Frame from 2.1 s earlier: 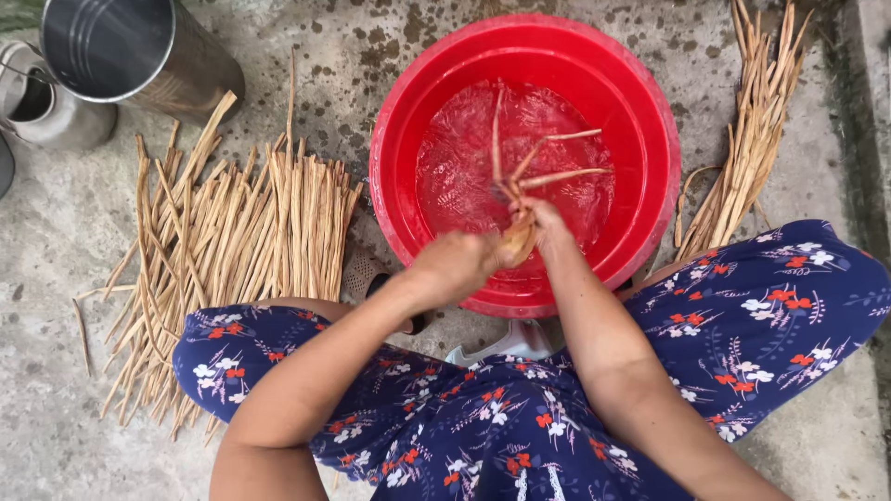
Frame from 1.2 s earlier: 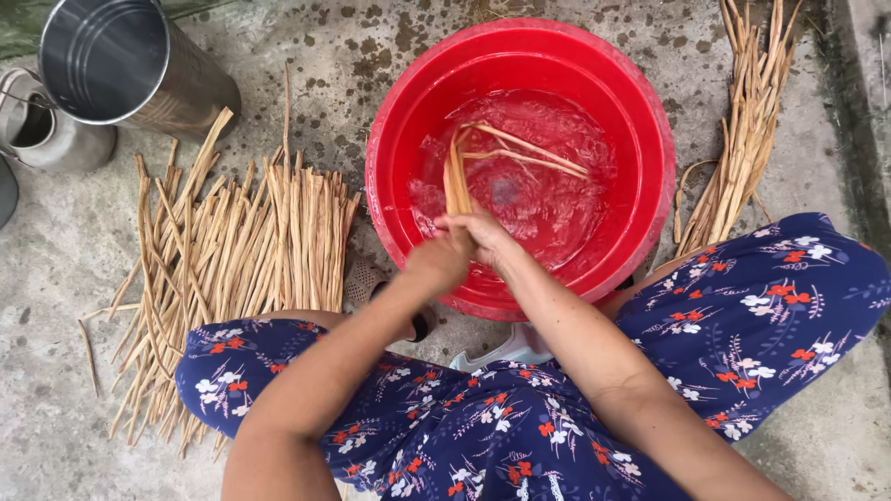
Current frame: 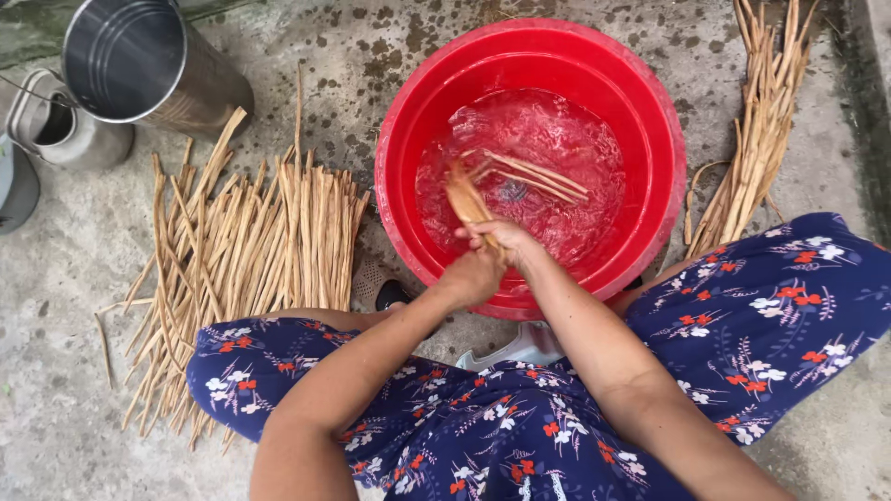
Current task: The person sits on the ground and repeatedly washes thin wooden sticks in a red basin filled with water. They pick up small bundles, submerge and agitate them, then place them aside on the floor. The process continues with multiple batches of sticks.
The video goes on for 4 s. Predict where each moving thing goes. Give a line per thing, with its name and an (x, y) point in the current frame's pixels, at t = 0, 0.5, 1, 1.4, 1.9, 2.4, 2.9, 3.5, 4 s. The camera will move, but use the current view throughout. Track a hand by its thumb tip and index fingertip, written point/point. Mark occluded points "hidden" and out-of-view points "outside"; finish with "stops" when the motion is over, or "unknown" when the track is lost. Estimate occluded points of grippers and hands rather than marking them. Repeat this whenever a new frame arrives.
bundle of thin tan sticks: (469, 199) (466, 137) (476, 172) (477, 157) (460, 188) (495, 190) (476, 148) (496, 137) (519, 160)
left hand: (503, 267)/(493, 266) (427, 193)/(420, 175) (481, 256)/(481, 254) (463, 264)/(446, 250) (523, 287)/(513, 282) (449, 209)/(445, 214) (475, 192)/(466, 201) (432, 154)/(435, 149) (499, 221)/(492, 217)
right hand: (460, 214)/(455, 214) (583, 184)/(583, 191) (471, 255)/(477, 237) (570, 246)/(575, 248) (472, 240)/(468, 238) (556, 138)/(546, 141) (466, 147)/(453, 159) (569, 146)/(547, 157) (504, 140)/(495, 141)

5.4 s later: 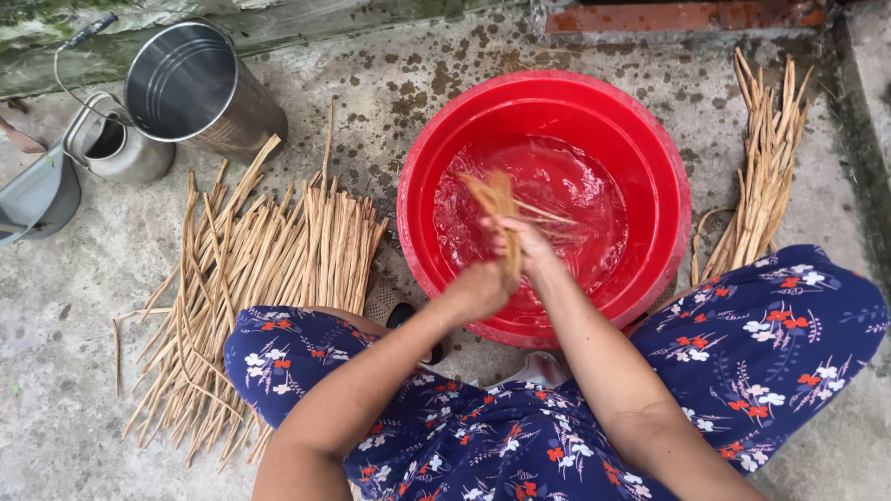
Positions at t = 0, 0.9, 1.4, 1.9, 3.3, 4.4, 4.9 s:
bundle of thin tan sticks: (498, 206) (447, 140) (543, 250) (447, 195) (469, 234) (514, 232) (478, 207)
left hand: (512, 269)/(504, 275) (389, 187)/(402, 191) (517, 284)/(518, 286) (344, 187)/(367, 189) (509, 324)/(507, 323) (444, 229)/(463, 233) (505, 274)/(499, 284)
right hand: (492, 214)/(485, 195) (558, 200)/(524, 218) (551, 209)/(542, 206) (621, 231)/(606, 241) (489, 291)/(499, 293) (628, 216)/(601, 216) (476, 233)/(473, 233)

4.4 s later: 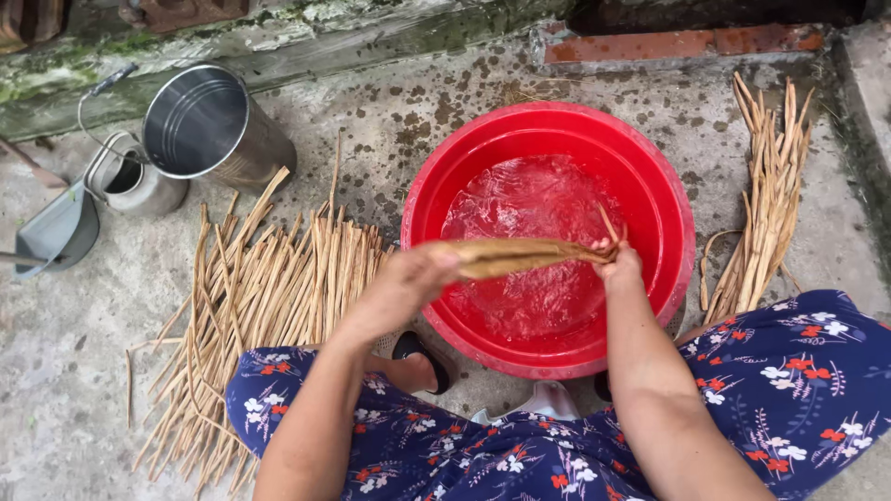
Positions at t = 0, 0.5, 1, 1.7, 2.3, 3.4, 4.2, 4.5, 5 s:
bundle of thin tan sticks: (522, 255) (486, 229) (547, 267) (550, 266) (534, 253) (451, 169) (536, 266) (462, 190) (566, 273)
left hand: (451, 256)/(470, 258) (514, 295)/(509, 305) (491, 289)/(483, 292) (558, 349)/(549, 353) (473, 266)/(481, 265) (431, 214)/(436, 230) (459, 272)/(473, 271) (449, 233)/(449, 243) (536, 323)/(523, 334)
right hand: (637, 235)/(610, 235) (484, 255)/(482, 255) (619, 275)/(610, 275) (529, 306)/(523, 313) (613, 218)/(598, 216) (560, 209)/(546, 217) (637, 231)/(614, 237) (542, 211)/(509, 228) (590, 227)/(573, 230)

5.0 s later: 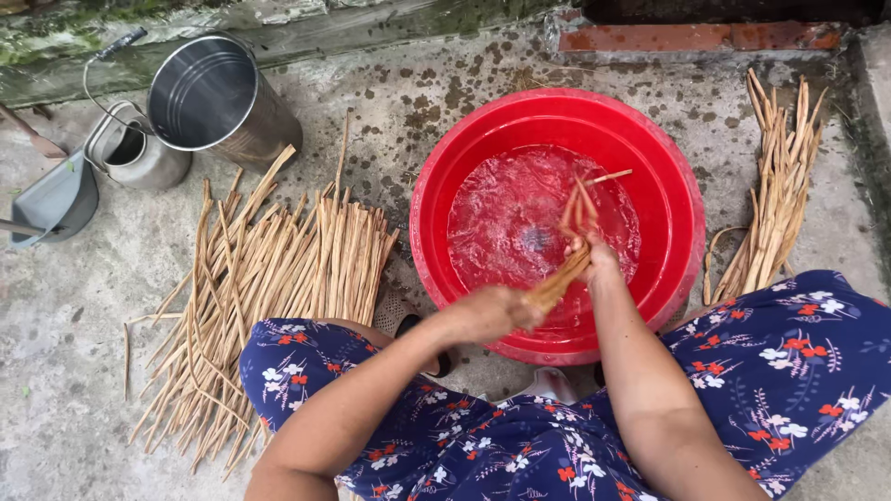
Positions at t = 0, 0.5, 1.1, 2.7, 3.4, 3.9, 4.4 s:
bundle of thin tan sticks: (568, 264) (501, 205) (470, 172) (843, 182) (757, 216) hidden hidden
left hand: (537, 313)/(524, 323) (532, 277)/(520, 269) (496, 177)/(494, 172) (674, 88)/(663, 79) (296, 158)/(297, 144) (311, 304)/(289, 305) (350, 299)/(322, 293)
right hand: (593, 220)/(576, 223) (505, 234)/(494, 220) (486, 256)/(497, 203) (811, 181)/(823, 170) (724, 259)/(755, 252) (662, 254)/(668, 219) (591, 322)/(588, 310)

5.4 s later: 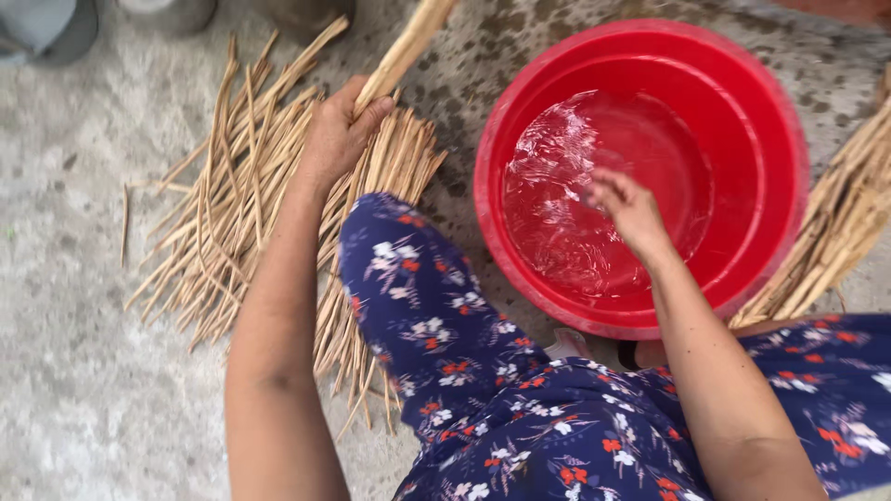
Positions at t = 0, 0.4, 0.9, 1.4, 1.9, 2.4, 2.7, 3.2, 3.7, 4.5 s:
bundle of thin tan sticks: (404, 53) (533, 79) (535, 127) (563, 171) (553, 190) (549, 147) (562, 153) (590, 174) (614, 161) (587, 211)
left hand: (392, 102)/(386, 90) (534, 102)/(538, 65) (481, 109)/(489, 99) (532, 179)/(548, 168) (522, 196)/(504, 188) (531, 244)/(538, 218) (525, 244)/(529, 234) (544, 259)/(537, 222) (572, 240)/(565, 206) (502, 226)/(513, 201)
right hand: (600, 190)/(599, 175) (810, 117)/(806, 90) outside (761, 121)/(752, 138) (599, 214)/(617, 220) (542, 229)/(536, 226) (547, 254)/(545, 258) (540, 239)/(536, 236) (579, 180)/(563, 184) (608, 189)/(598, 187)

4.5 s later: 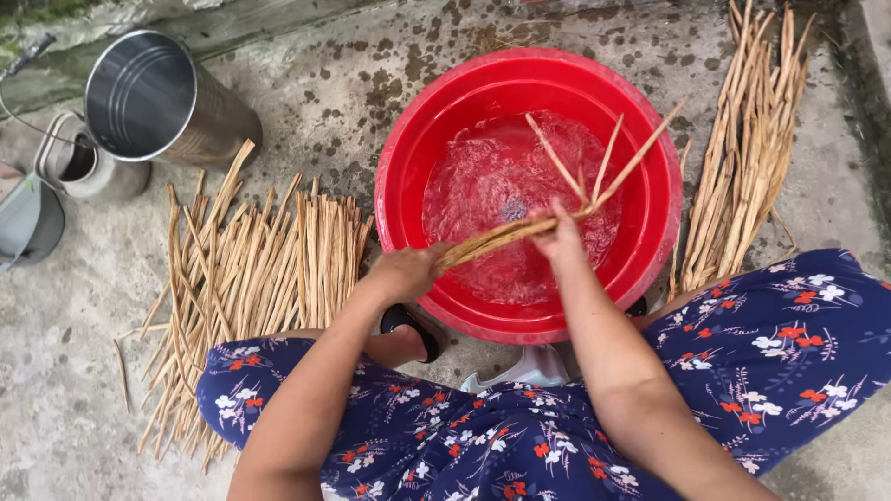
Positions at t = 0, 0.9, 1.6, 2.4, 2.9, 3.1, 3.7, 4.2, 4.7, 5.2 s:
bundle of thin tan sticks: (529, 227) (481, 200) (543, 258) (523, 246) (433, 162) (474, 198) (490, 257) (425, 165) (509, 216) (473, 186)
left hand: (447, 271)/(453, 243) (430, 255)/(428, 249) (481, 311)/(484, 291) (500, 313)/(496, 297) (392, 238)/(394, 222) (468, 260)/(457, 246) (426, 292)/(441, 270) (376, 235)/(379, 212) (524, 300)/(514, 279) (446, 250)/(449, 226)
right hand: (550, 196)/(540, 197) (561, 213)/(562, 227) (552, 231)/(545, 235) (525, 211)/(518, 211) (568, 201)/(546, 220) (481, 196)/(470, 208) (572, 209)/(572, 212) (608, 187)/(568, 201) (505, 216)/(499, 218) (582, 181)/(546, 202)

